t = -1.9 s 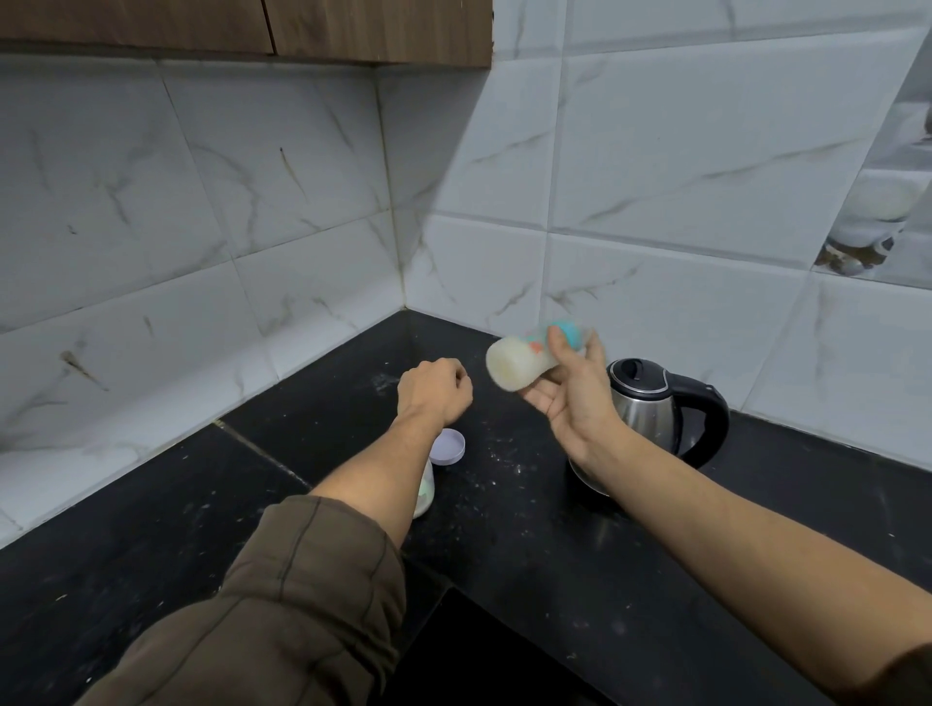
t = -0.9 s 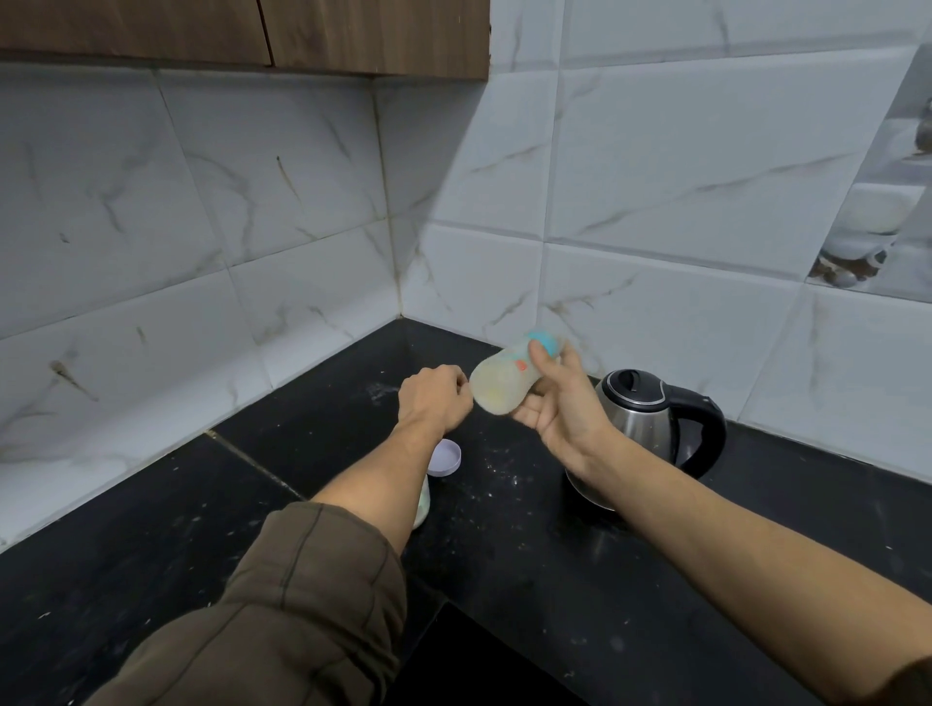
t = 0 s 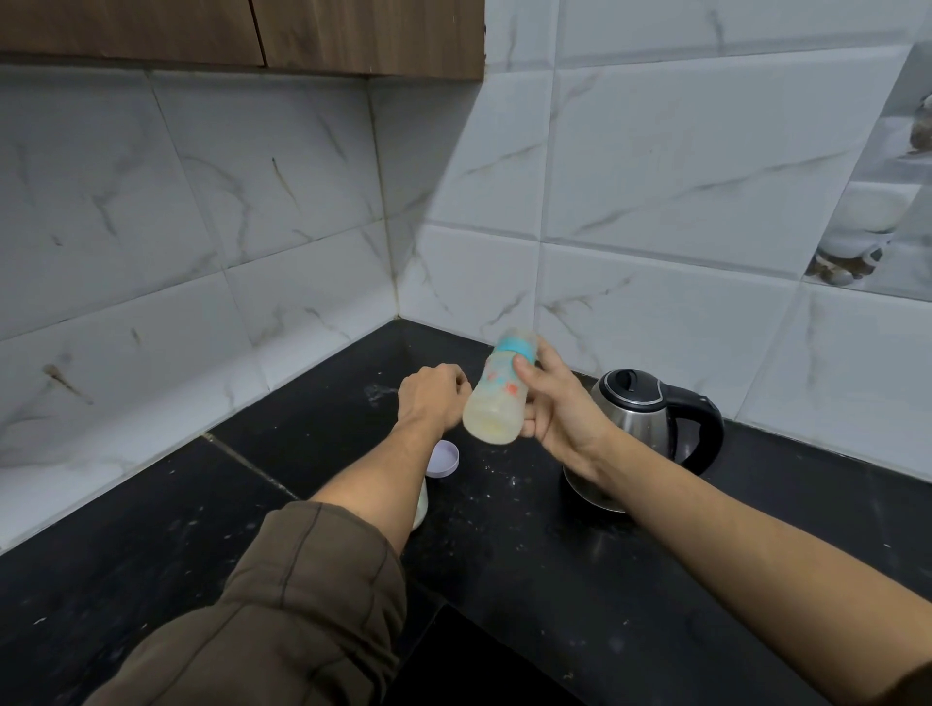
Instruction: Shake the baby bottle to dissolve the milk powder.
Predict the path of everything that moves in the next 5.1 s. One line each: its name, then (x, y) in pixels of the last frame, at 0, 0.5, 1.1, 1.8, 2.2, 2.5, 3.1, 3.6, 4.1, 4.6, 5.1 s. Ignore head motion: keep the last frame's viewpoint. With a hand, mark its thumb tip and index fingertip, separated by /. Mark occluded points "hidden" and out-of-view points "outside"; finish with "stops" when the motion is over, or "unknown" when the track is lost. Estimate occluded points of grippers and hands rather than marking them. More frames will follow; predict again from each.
baby bottle with teal collar: (502, 389) (493, 393) (513, 381) (499, 407) (500, 409) (500, 418) (516, 382) (515, 389) (505, 398) (514, 393) (510, 403)
right hand: (511, 357)/(507, 343) (500, 360)/(497, 345) (520, 357)/(499, 383) (506, 369)/(488, 393) (507, 371)/(490, 394) (499, 381)/(486, 387) (527, 354)/(526, 359) (518, 364)/(532, 357) (512, 375)/(533, 350) (521, 362)/(526, 361) (519, 375)/(509, 393)

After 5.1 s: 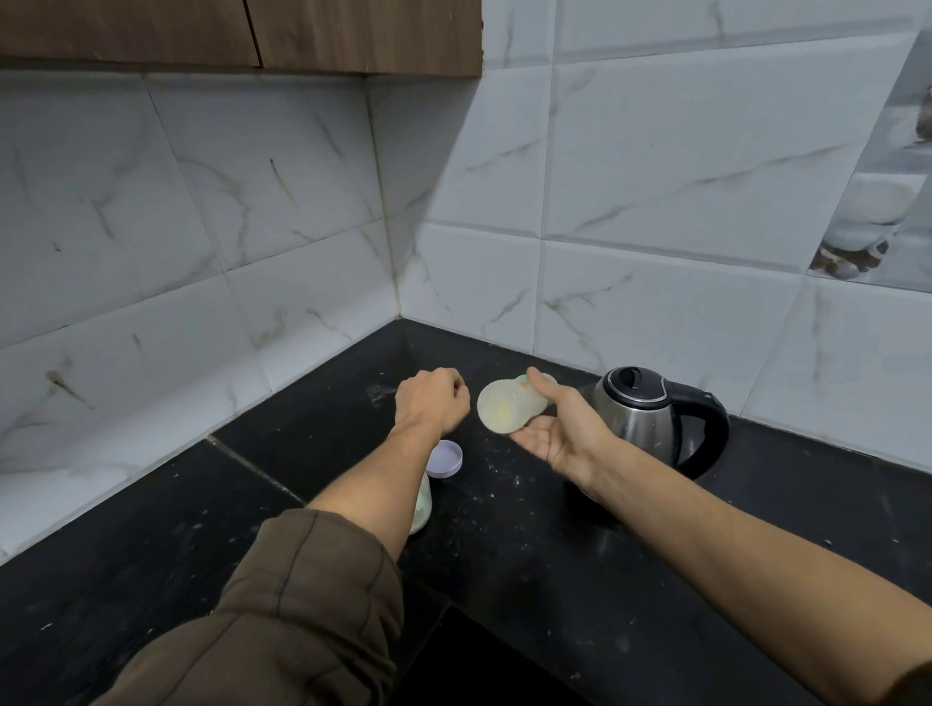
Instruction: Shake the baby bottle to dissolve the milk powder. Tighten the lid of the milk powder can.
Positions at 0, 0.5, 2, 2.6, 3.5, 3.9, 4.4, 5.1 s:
baby bottle with teal collar: (513, 402) (504, 422) (511, 400) (493, 421) (519, 469) (520, 475) (509, 476) (509, 476)
left hand: (457, 384)/(458, 387) (459, 385)/(459, 387) (455, 384)/(457, 387) (456, 386)/(455, 389) (442, 407)/(445, 411) (439, 407)/(442, 413) (415, 391)/(413, 383) (374, 409)/(376, 405)
right hand: (522, 374)/(511, 392) (511, 387)/(499, 405) (517, 375)/(510, 393) (491, 394)/(491, 386) (508, 485)/(528, 446) (509, 499)/(531, 454) (458, 410)/(468, 388) (441, 458)/(424, 429)

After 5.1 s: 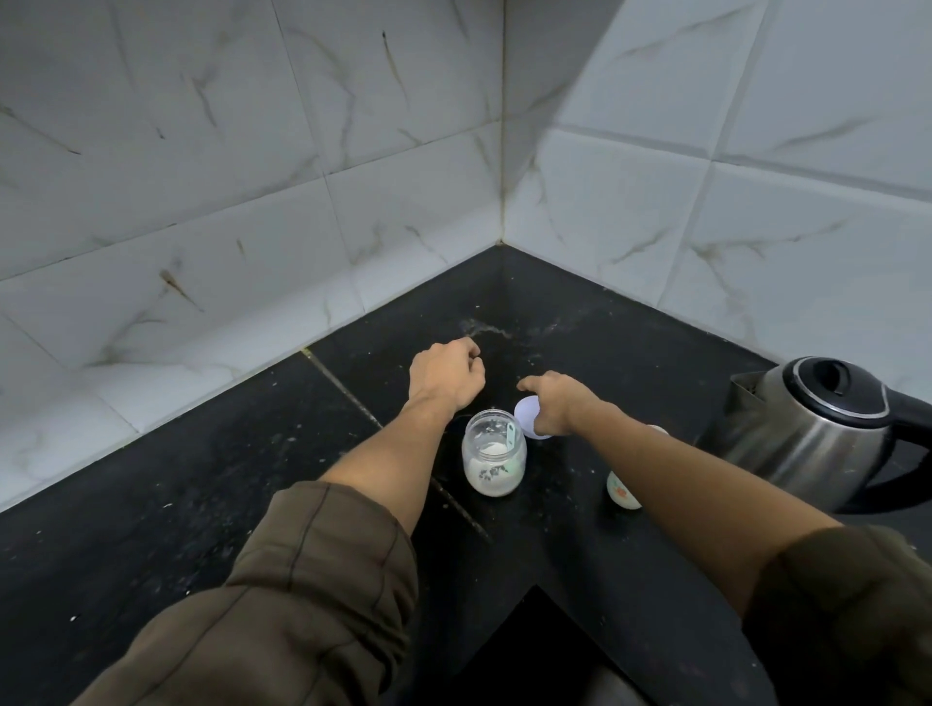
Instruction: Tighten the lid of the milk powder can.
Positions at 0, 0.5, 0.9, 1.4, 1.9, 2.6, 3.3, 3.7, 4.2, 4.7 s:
lavender round lid: (532, 416) (528, 417) (529, 362) (514, 387) (492, 421) (492, 432) (489, 428) (490, 429) (486, 426) (482, 427)
left hand: (474, 357)/(475, 350) (470, 360)/(471, 357) (461, 363)/(463, 357) (453, 398)/(457, 387) (472, 460)/(461, 416) (503, 487)/(476, 434) (511, 484)/(481, 428) (511, 485)/(481, 432) stops
right hand: (541, 422)/(523, 383) (535, 438)/(518, 388) (510, 386)/(526, 346) (492, 410)/(521, 365) (481, 451)/(504, 415) (479, 468)/(483, 401) (475, 460)/(499, 410) (480, 445)/(510, 405) (469, 444)/(515, 414) (475, 453)/(500, 424)

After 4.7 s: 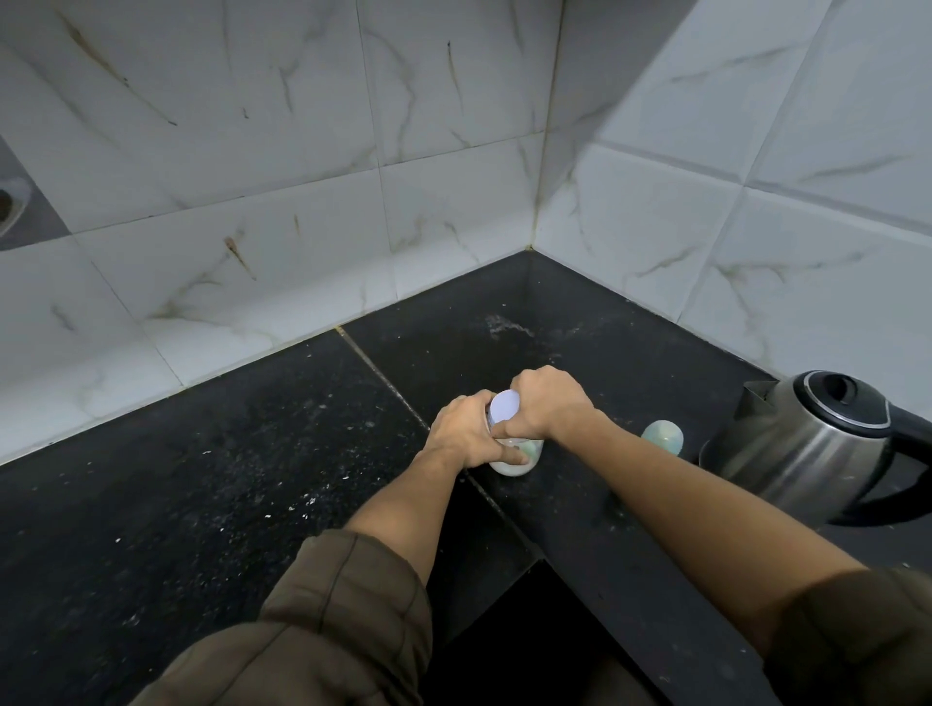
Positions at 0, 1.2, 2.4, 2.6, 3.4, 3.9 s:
glass jar of milk powder: (515, 448) (516, 450) (515, 454) (516, 453) (651, 401) (653, 407)
lavender round lid: (507, 406) (509, 410) (509, 408) (509, 409) (658, 360) (658, 366)
left hand: (530, 462)/(503, 419) (529, 459)/(504, 416) (532, 457)/(512, 417) (536, 460)/(512, 417) (618, 386)/(592, 338) (609, 356)/(601, 330)
right hand: (497, 429)/(523, 407) (501, 430)/(517, 396) (495, 416)/(526, 393) (497, 418)/(526, 400) (636, 370)/(677, 353) (636, 373)/(687, 341)

